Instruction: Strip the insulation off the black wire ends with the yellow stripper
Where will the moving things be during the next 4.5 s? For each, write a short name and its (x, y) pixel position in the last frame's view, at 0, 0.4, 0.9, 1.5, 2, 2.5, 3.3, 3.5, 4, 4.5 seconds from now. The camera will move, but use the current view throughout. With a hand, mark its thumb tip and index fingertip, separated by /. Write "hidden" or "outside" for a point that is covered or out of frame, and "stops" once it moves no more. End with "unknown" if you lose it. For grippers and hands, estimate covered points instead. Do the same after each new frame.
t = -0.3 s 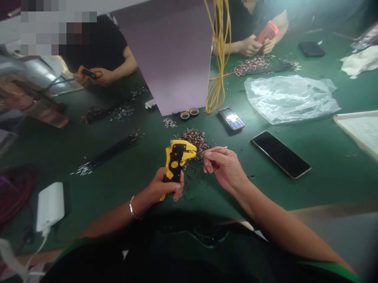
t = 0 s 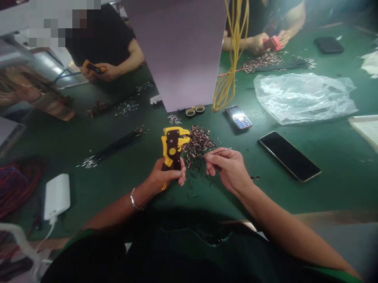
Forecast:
yellow and black wire stripper: (172, 152) (179, 158) (180, 162) (183, 167) (182, 168) (182, 162) (183, 166) (182, 163) (179, 159) (179, 159)
small bunch of short black wires: (216, 153) (217, 153) (212, 161) (207, 168) (205, 168) (214, 157) (218, 153) (221, 150) (221, 148) (222, 147)
left hand: (183, 174)/(184, 167) (185, 184)/(189, 170) (188, 188)/(193, 175) (191, 190)/(193, 185) (193, 187)/(188, 185) (188, 187)/(190, 181) (184, 196)/(195, 185) (181, 191)/(193, 181) (178, 187)/(190, 176) (178, 186)/(190, 176)
right hand: (206, 157)/(207, 160) (206, 155)/(207, 156) (201, 162)/(200, 163) (197, 168)/(191, 169) (195, 169)/(189, 170) (204, 159)/(204, 159) (208, 154)/(208, 154) (214, 150)/(213, 149) (216, 149)/(215, 146) (220, 146)/(215, 145)

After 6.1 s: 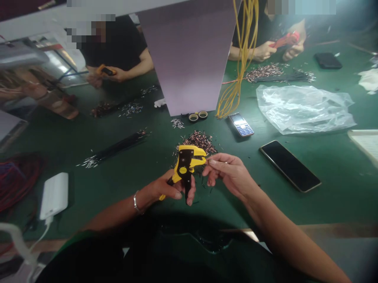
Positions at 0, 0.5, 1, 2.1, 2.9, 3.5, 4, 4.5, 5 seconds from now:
yellow and black wire stripper: (183, 170) (184, 171) (185, 172) (183, 172) (184, 169) (179, 161) (174, 157) (177, 161) (181, 164)
small bunch of short black wires: (217, 161) (218, 162) (218, 162) (219, 161) (219, 159) (221, 160) (216, 165) (210, 170) (216, 165)
left hand: (180, 199)/(194, 187) (181, 200)/(193, 187) (183, 201)/(194, 188) (190, 195)/(190, 191) (189, 193)/(190, 187) (184, 186)/(189, 174) (180, 182)/(186, 168) (184, 185)/(190, 173) (183, 192)/(193, 175)
right hand: (208, 161)/(206, 163) (210, 163)/(209, 164) (209, 163)/(210, 165) (210, 161)/(211, 163) (210, 159)/(212, 162) (212, 159)/(213, 163) (206, 165)/(208, 170) (200, 173)/(203, 177) (208, 164)/(210, 168)

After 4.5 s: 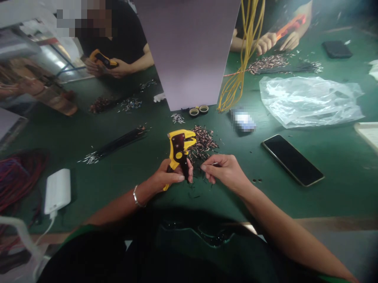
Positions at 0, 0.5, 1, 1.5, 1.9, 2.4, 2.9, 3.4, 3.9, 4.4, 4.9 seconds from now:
yellow and black wire stripper: (178, 156) (182, 159) (186, 164) (187, 164) (186, 164) (188, 166) (186, 166) (186, 159) (184, 155) stops
small bunch of short black wires: (212, 165) (218, 160) (212, 167) (211, 169) (209, 170) (210, 171) (208, 171) (214, 163) (211, 152) (220, 149) (222, 146)
left hand: (185, 180)/(191, 168) (184, 187)/(194, 170) (190, 188)/(199, 178) (192, 188)/(198, 181) (194, 185)/(196, 183) (194, 185)/(195, 183) (196, 184)/(193, 183) (190, 184)/(192, 177) (183, 180)/(194, 172) (178, 181)/(197, 161) (177, 184)/(198, 159)
right hand: (201, 168)/(204, 172) (210, 159)/(212, 162) (204, 164)/(201, 170) (202, 166)/(199, 172) (201, 166)/(198, 173) (202, 166)/(197, 173) (200, 167)/(197, 176) (202, 160)/(201, 165) (206, 156)/(204, 152) (216, 149)/(215, 147) (220, 145)/(216, 144)

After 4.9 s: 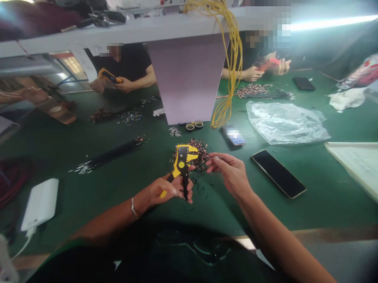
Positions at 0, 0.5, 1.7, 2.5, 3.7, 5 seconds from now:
yellow and black wire stripper: (181, 165) (183, 171) (183, 174) stops
small bunch of short black wires: (216, 159) (220, 161) (215, 162) (217, 164) stops
left hand: (174, 195)/(194, 171) (176, 203)/(196, 179) (176, 206)/(197, 183) stops
right hand: (214, 157)/(211, 156) (216, 160)/(214, 160) (212, 162)/(210, 160) (211, 163)/(209, 164) (210, 166)/(210, 164) (208, 168)/(208, 167)

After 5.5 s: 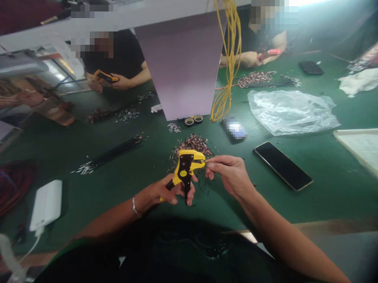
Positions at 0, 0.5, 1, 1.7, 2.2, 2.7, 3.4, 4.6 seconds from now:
yellow and black wire stripper: (184, 173) (183, 172) (182, 171) (182, 171) (182, 170) (183, 171) (178, 163) (174, 158)
small bunch of short black wires: (216, 163) (215, 162) (215, 162) (216, 162) (216, 161) (217, 161) (217, 160) (209, 168)
left hand: (176, 205)/(196, 182) (178, 203)/(196, 182) (178, 203)/(194, 184) (179, 202)/(193, 186) (186, 197)/(190, 187) (188, 195)/(187, 191) (185, 185)/(184, 180) (184, 182)/(184, 172)
right hand: (207, 165)/(208, 163) (207, 165)/(208, 163) (208, 164)/(209, 163) (208, 164)/(208, 162) (209, 162)/(209, 161) (209, 162)/(209, 161) (209, 161)/(209, 161) (200, 171)/(202, 172)

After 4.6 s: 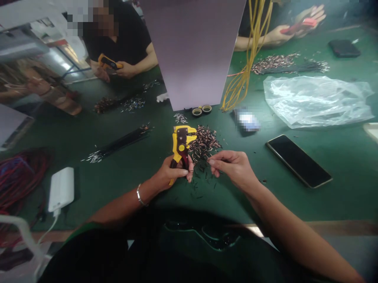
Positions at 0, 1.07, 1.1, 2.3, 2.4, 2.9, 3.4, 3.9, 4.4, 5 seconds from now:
yellow and black wire stripper: (181, 149) (192, 161) (192, 161) (193, 165) (193, 166) (191, 165) (186, 155) (187, 156) (190, 161) (190, 161)
small bunch of short black wires: (219, 160) (220, 167) (220, 167) (213, 172) (213, 172) (211, 170) (218, 156) (223, 152) (224, 154) (226, 154)
left hand: (191, 174)/(191, 164) (193, 190)/(202, 172) (193, 190)/(203, 172) (200, 185)/(197, 185) (199, 185)/(196, 185) (199, 183)/(192, 180) (194, 182)/(195, 176) (189, 184)/(194, 176) (189, 190)/(196, 181) (190, 189)/(197, 180)
right hand: (209, 163)/(210, 164) (212, 162)/(207, 168) (212, 162)/(207, 167) (206, 167)/(204, 176) (205, 167)/(204, 176) (205, 166)/(201, 174) (211, 156)/(207, 157) (217, 152)/(215, 149) (216, 154)/(216, 154) (216, 154)/(217, 155)

